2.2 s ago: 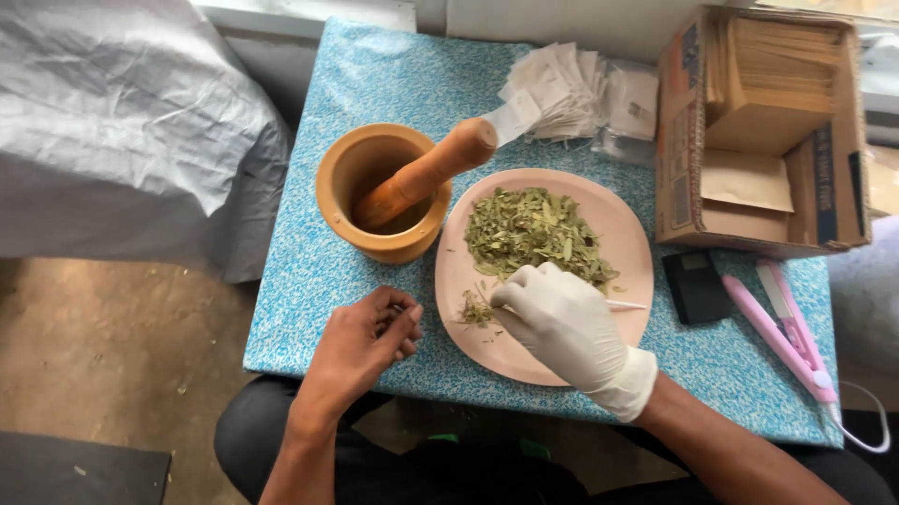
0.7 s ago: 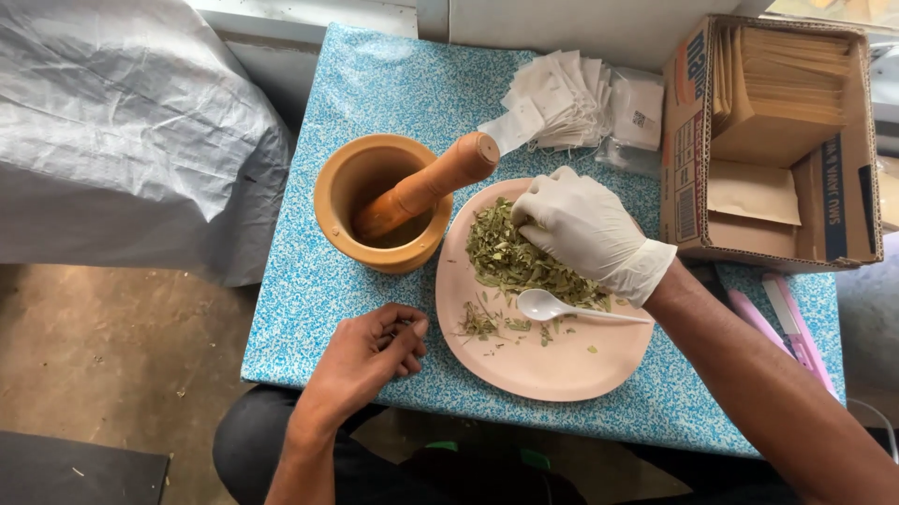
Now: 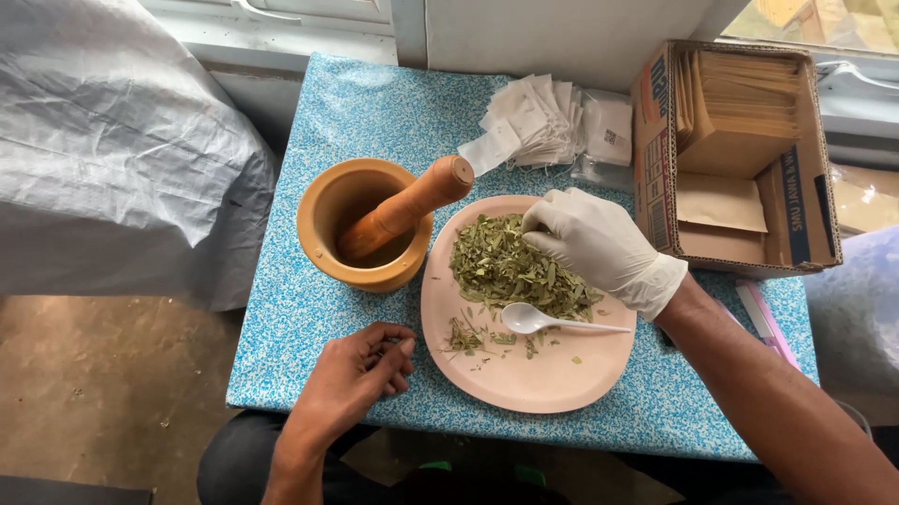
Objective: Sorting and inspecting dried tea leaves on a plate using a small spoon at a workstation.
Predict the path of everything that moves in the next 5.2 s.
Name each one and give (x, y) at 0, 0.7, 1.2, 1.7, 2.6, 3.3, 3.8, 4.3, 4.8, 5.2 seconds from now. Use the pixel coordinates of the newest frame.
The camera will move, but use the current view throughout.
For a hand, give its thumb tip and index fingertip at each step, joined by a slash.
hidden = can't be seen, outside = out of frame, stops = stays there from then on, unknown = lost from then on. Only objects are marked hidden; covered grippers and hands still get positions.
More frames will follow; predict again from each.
right hand: (527, 235)/(531, 230) (515, 265)/(527, 260) (488, 318)/(491, 341) (587, 277)/(588, 269) (551, 274)/(549, 248) (578, 239)/(574, 228) (523, 287)/(519, 245) (555, 247)/(551, 231) (621, 224)/(602, 203) (587, 255)/(573, 242)

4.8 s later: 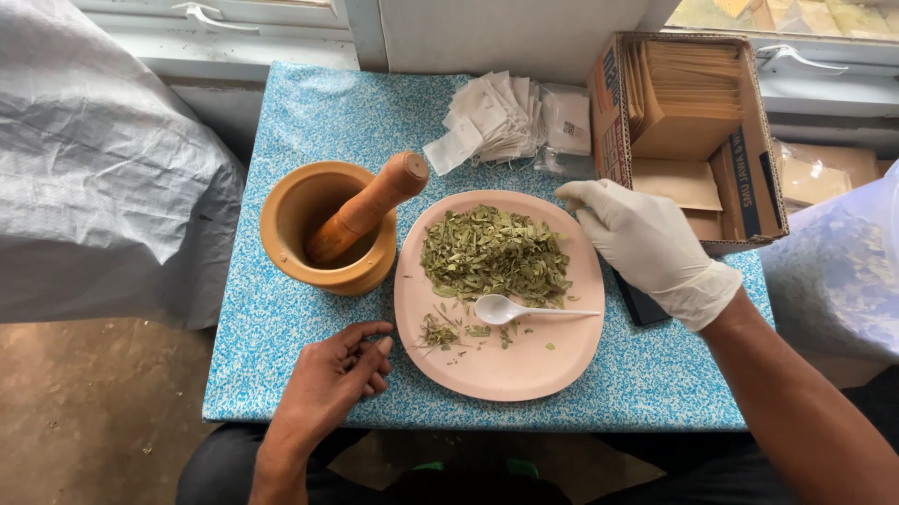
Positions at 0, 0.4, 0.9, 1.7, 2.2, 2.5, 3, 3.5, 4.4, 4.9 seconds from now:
pile of dried green tea leaves: (494, 254) (491, 254) (494, 254) (491, 253) (491, 256) (476, 251) (476, 251) (476, 251) (476, 254) (465, 255)
right hand: (581, 210)/(562, 192) (553, 244)/(540, 232) (570, 255)/(569, 249) (550, 237)/(550, 237) (552, 243)/(542, 238) (554, 251)/(528, 194) (492, 292)/(459, 246) (496, 281)/(469, 242) (522, 270)/(511, 238) (489, 270)/(471, 241)

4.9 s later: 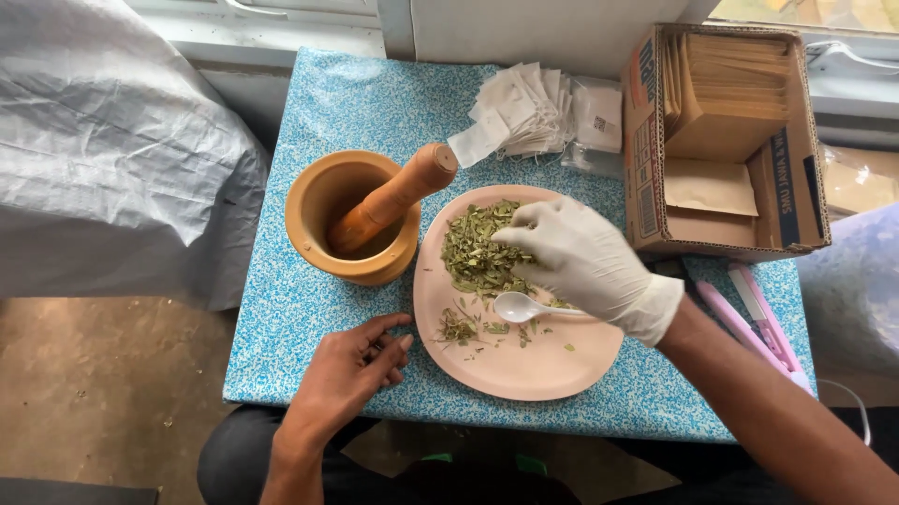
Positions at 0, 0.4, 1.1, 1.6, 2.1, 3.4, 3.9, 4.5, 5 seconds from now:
wooden mortar with pestle: (353, 217) (353, 217) (353, 217) (353, 217) (353, 217) (353, 217) (353, 217) (351, 219) (319, 215)
pile of dried green tea leaves: (487, 248) (491, 245) (488, 238) (524, 246) stops
left hand: (409, 343)/(413, 319) (410, 343)/(414, 319) (411, 342)/(415, 321) (393, 338)/(387, 358) (346, 293)/(291, 249) (473, 344)/(439, 362) (390, 334)/(351, 354) (386, 275)/(245, 190) (349, 268)/(203, 199)
right hand: (513, 265)/(496, 235) (478, 273)/(476, 255) (484, 268)/(487, 267) (620, 307)/(617, 300) (578, 335)/(566, 320) (602, 331)/(606, 326) (587, 348)/(573, 335) (577, 343)/(562, 331) (573, 342)/(566, 332)

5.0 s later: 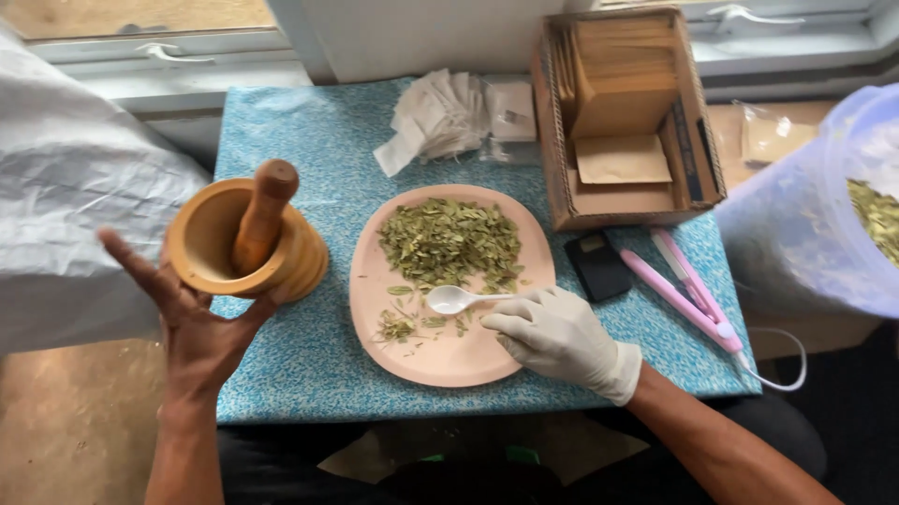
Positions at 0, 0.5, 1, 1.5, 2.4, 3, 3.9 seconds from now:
small black digital scale: (598, 267) (598, 267) (598, 267) (599, 271) (602, 274) (598, 286) (593, 271)
left hand: (276, 288)/(101, 242) (281, 358)/(282, 371) (303, 359)/(295, 382) (304, 363)/(295, 385) (319, 359)/(318, 350) (319, 363)/(321, 350) (327, 355)/(327, 341)
right hand: (495, 327)/(484, 318) (637, 257)/(654, 238) (595, 304)/(630, 259) (584, 299)/(619, 260) (619, 303)/(639, 272) (652, 299)/(618, 254) (591, 324)/(563, 281)

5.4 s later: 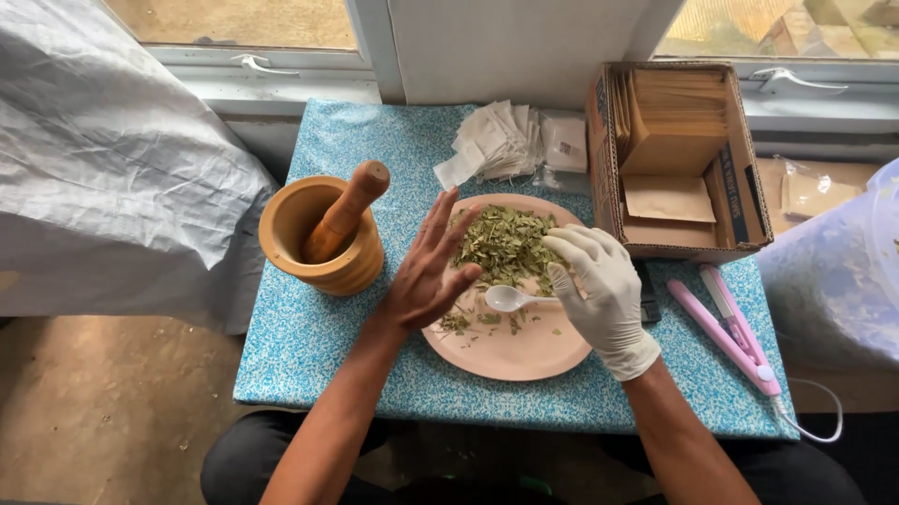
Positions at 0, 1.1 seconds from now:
left hand: (480, 269)/(476, 206) (466, 188)/(453, 155)

